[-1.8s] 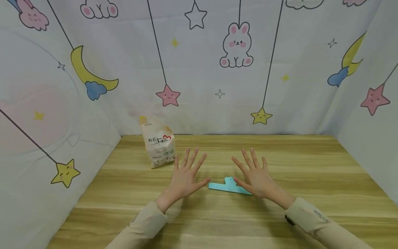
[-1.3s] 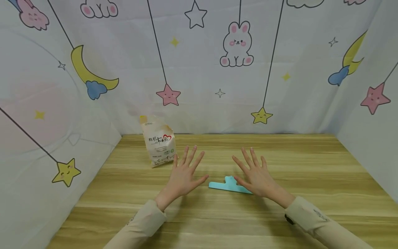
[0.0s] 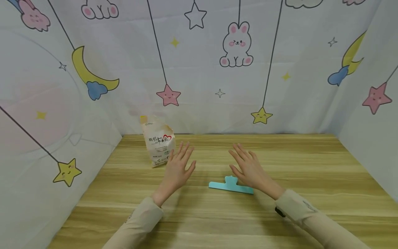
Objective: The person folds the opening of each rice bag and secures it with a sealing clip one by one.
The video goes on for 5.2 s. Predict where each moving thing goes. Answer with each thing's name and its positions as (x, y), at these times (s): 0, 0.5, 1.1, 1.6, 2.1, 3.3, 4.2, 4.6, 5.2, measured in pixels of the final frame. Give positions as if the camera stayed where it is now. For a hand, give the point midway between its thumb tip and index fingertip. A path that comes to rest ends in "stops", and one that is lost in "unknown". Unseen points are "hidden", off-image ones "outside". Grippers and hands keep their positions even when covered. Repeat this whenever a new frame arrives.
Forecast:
left hand: (191, 153) (187, 149) (181, 140) (178, 134) (172, 129) (164, 120) (159, 116) stops
right hand: (226, 157) (219, 155) (211, 152) (206, 148) (202, 145) (192, 134) (181, 130) (176, 129) (172, 126)

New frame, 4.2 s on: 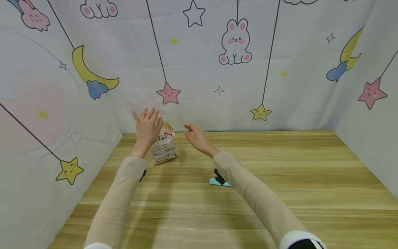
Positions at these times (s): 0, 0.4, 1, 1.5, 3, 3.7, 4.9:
left hand: (158, 114) (158, 115) (159, 114) (160, 115) (162, 127) stops
right hand: (181, 128) (175, 127) (171, 125) (169, 124) (166, 131) (168, 131) (170, 133)

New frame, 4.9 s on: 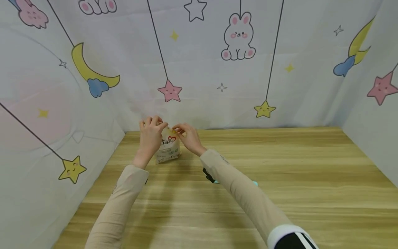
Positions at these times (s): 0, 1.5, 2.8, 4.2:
right hand: (172, 131) (186, 143) (197, 157) (221, 170)

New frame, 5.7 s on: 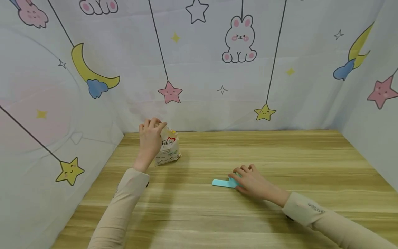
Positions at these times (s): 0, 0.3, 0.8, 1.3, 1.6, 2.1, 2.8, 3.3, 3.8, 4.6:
turquoise sealing clip: (232, 183) (232, 183) (233, 183) (232, 183) (232, 181) (230, 177) (221, 163) (219, 156) (214, 149) (204, 137)
right hand: (227, 181) (227, 180) (229, 176) (228, 177) (228, 177) (226, 174) (217, 162) (214, 156) (209, 150) (201, 138)

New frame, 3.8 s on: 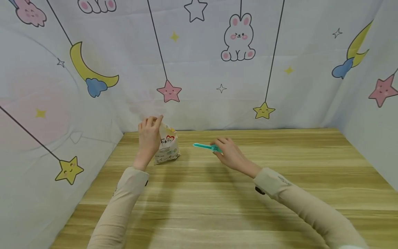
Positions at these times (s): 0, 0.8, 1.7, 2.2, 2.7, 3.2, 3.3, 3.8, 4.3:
turquoise sealing clip: (213, 148) (203, 136) (190, 127) (186, 125) (180, 125) (176, 126) (175, 127) (173, 127) (170, 125)
right hand: (208, 149) (200, 136) (189, 126) (185, 122) (181, 122) (180, 122) (179, 122) (177, 123) (173, 122)

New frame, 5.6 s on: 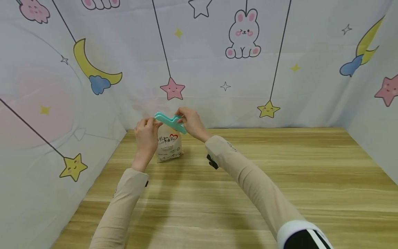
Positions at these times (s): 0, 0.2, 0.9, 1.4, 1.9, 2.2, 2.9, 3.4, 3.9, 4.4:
left hand: (157, 123) (157, 123) (156, 123) (156, 122) (156, 117) (161, 115) (162, 115) (161, 117) (159, 117) (160, 113)
right hand: (175, 118) (174, 117) (173, 117) (173, 118) (172, 118) (171, 119) (176, 130) stops

